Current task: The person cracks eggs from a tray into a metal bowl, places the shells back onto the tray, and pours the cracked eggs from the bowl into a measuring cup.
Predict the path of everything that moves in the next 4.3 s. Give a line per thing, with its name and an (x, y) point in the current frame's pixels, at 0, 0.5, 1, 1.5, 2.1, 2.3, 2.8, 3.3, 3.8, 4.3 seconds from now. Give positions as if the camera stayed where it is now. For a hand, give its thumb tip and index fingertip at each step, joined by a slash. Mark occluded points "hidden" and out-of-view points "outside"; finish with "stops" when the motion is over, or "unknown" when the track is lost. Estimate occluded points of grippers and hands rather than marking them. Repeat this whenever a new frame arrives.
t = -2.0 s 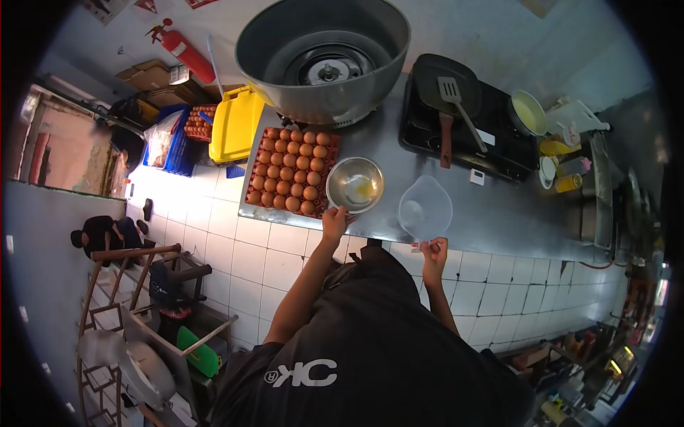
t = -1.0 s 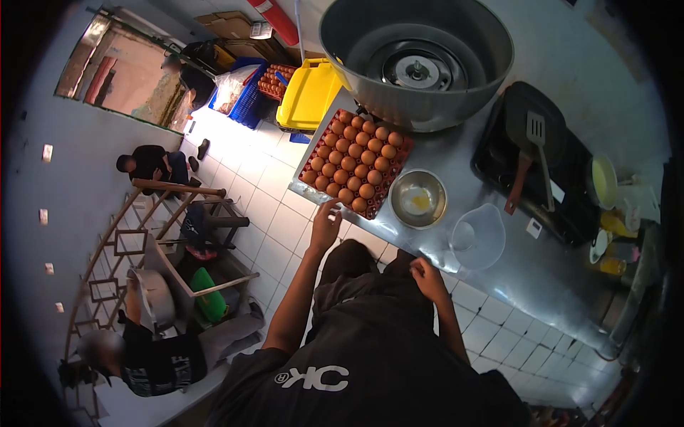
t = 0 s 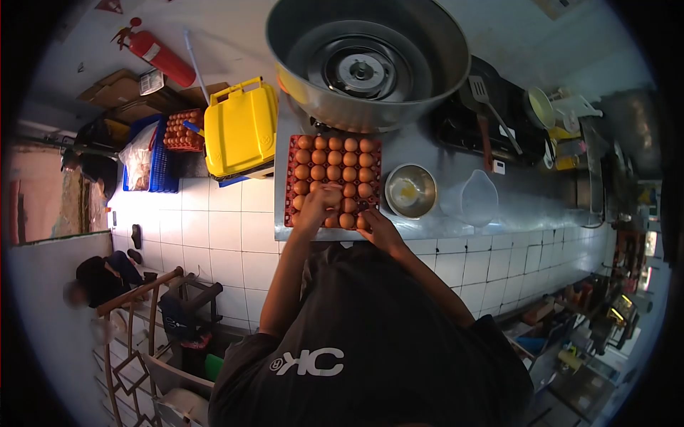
brown egg: (363, 222) (434, 189) (430, 189) (436, 198) (426, 201) hidden hidden hidden hidden hidden
brown egg: (332, 197) (401, 189) (411, 192) (415, 186) (412, 194) (415, 193) (413, 192) (414, 191) (423, 183) (417, 186)
left hand: (331, 193)/(337, 187) (395, 175)/(409, 183) (410, 170)/(422, 183) (416, 171)/(420, 177) (421, 184)/(414, 182) (420, 186)/(413, 181) (413, 199)/(415, 183) (414, 198)/(416, 180) (418, 191)/(433, 178) (409, 194)/(420, 176)
right hand: (360, 231)/(363, 214) (423, 195)/(441, 177) (424, 198)/(433, 180) (441, 190)/(443, 183) (419, 200)/(418, 188) (421, 201)/(419, 187) (415, 201)/(418, 187) (418, 198)/(421, 181) (433, 196)/(436, 183) (428, 193)/(433, 187)

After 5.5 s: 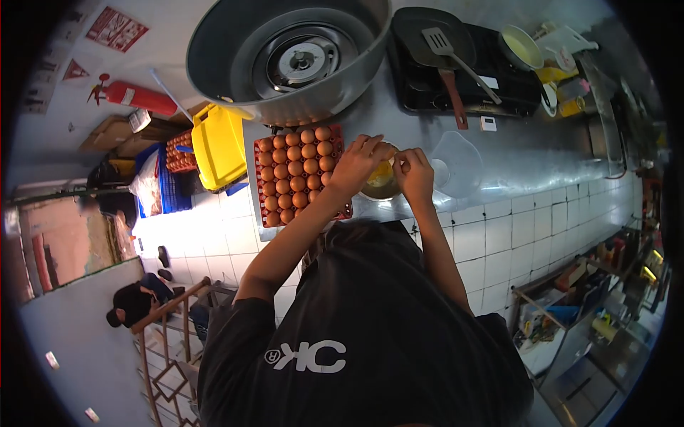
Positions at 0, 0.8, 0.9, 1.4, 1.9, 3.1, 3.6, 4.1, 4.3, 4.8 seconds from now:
brown egg: hidden hidden hidden hidden hidden (381, 195) (386, 196) (387, 171) (384, 175) (388, 170)
brown egg: (386, 153) (383, 163) (386, 162) (378, 166) (369, 175) hidden (334, 213) stops
brown egg: (327, 178) (327, 178) (327, 178) (327, 178) (327, 178) hidden (331, 176) (371, 176) stops
left hand: (377, 160)/(387, 147) (376, 165)/(381, 155) (375, 161)/(380, 152) (370, 173)/(364, 155) (373, 184)/(368, 166) (332, 185)/(330, 165) (334, 180)/(332, 168) (359, 157)/(381, 164) stops
right hand: (397, 160)/(401, 158) (394, 165)/(396, 164) (394, 162)/(398, 162) (395, 166)/(401, 164) (375, 173)/(379, 170) (368, 195)/(367, 192) (389, 188)/(385, 180) (378, 180)/(388, 158) (377, 183)/(383, 162) (383, 176)/(391, 158)

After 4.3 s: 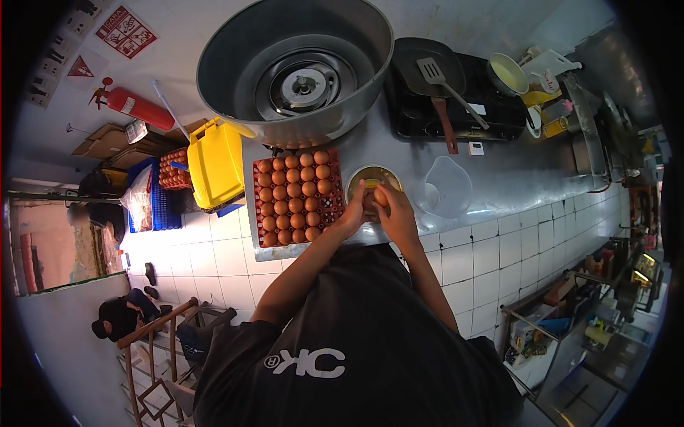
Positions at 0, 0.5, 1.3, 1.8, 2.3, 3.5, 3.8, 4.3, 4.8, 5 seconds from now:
brown egg: (382, 196) (386, 192) hidden hidden hidden hidden hidden (382, 215) (389, 188) (384, 191)
brown egg: (369, 202) (369, 200) (372, 195) (373, 195) (373, 194) (350, 203) (324, 217) stops
brown egg: (324, 187) (324, 187) (324, 187) (324, 187) (324, 187) (324, 187) (324, 187) (345, 188) (368, 189) (371, 192)
left hand: (361, 180)/(381, 189) (357, 178)/(378, 191) (372, 181)/(373, 178) (371, 202)/(369, 186) (368, 201)/(368, 183) (343, 214)/(347, 191) (308, 202)/(308, 189) (327, 193)/(324, 178) (361, 178)/(369, 179) (363, 176)/(376, 182)
right hand: (375, 205)/(381, 184) (381, 198)/(389, 181) (373, 200)/(372, 187) (376, 202)/(378, 187) (373, 202)/(378, 190) (356, 210)/(358, 195) (332, 222)/(332, 209) (381, 197)/(374, 200) (382, 196)/(391, 173) (380, 201)/(382, 178)

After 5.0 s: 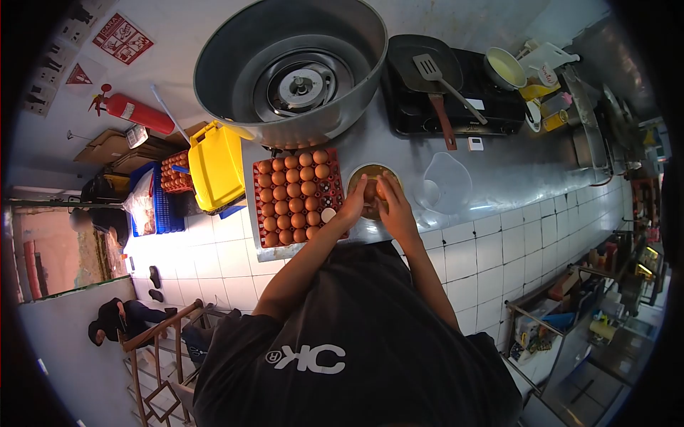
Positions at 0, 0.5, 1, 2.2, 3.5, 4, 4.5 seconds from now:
brown egg: (370, 190) (371, 195) (372, 190) (376, 182) (362, 195) (358, 190) (354, 185)
left hand: (362, 175)/(375, 180) (365, 178)/(377, 185) (372, 187)/(372, 181) (372, 193)/(377, 175) (354, 189)/(353, 183) (363, 196)/(363, 194) (354, 196)/(356, 189)
right hand: (378, 199)/(380, 176) (383, 200)/(383, 181) (377, 192)/(376, 182) (382, 195)/(387, 175) (385, 193)/(387, 186) (388, 200)/(390, 192) (388, 203)/(390, 197)

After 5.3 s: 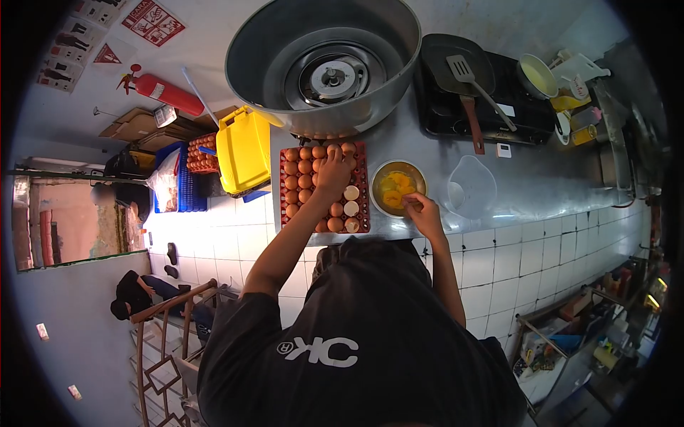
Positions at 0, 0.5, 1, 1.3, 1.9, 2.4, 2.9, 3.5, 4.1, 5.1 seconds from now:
brown egg: (414, 207) (411, 208) (405, 188) (408, 186) (410, 187) (400, 185) (398, 189) (398, 190) (398, 178) (404, 175)
brown egg: (349, 161) (349, 164) (394, 186) (393, 189) (386, 183) (382, 186) (384, 190) (385, 190) hidden (378, 180)
left hand: (351, 167)/(350, 157) (351, 164)/(350, 153) (390, 169)/(404, 176) (389, 167)/(406, 179) (386, 170)/(395, 176) (396, 192)/(395, 176) (397, 194)/(395, 181) (396, 196)/(396, 180) (394, 186)/(397, 167) (393, 186)/(395, 170)
right hand: (404, 203)/(405, 198) (418, 203)/(412, 195) (405, 193)/(410, 173) (401, 195)/(405, 174) (417, 183)/(415, 176) (402, 191)/(402, 179) (398, 194)/(401, 180) (398, 197)/(401, 181) (404, 188)/(404, 167) (403, 185)/(411, 168)

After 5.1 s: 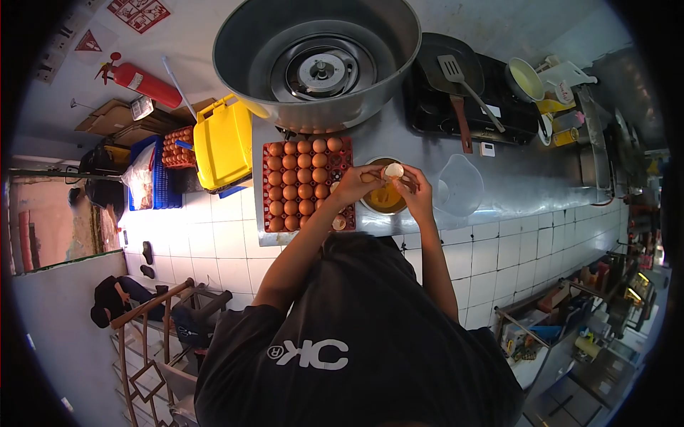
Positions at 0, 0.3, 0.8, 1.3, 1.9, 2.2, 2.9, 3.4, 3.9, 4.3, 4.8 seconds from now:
brown egg: (393, 172) (395, 170) (337, 169) stops
brown egg: (368, 177) (362, 174) (296, 210) (300, 211) (370, 187) (376, 189) (376, 179) (380, 179) hidden hidden hidden
brown egg: (335, 144) (335, 144) (335, 144) (333, 145) (387, 177) (387, 187) (394, 182) (395, 179) (393, 172) stops
left hand: (383, 183)/(384, 167) (376, 182)/(379, 159) (297, 201)/(302, 201) (287, 201)/(304, 198) (362, 165)/(379, 175) (370, 161)/(391, 173) (390, 187)/(394, 170) (390, 184)/(390, 169) (386, 178)/(389, 164) (382, 178)/(393, 164) (381, 179)/(387, 164)
right hand: (394, 182)/(401, 166) (394, 179)/(400, 165) (337, 179)/(342, 164) (331, 153)/(327, 136) (383, 186)/(391, 165) (384, 197)/(388, 175) (402, 182)/(398, 174) (393, 186)/(401, 171) (398, 187)/(404, 168) (405, 184)/(406, 167) (401, 190)/(404, 171)

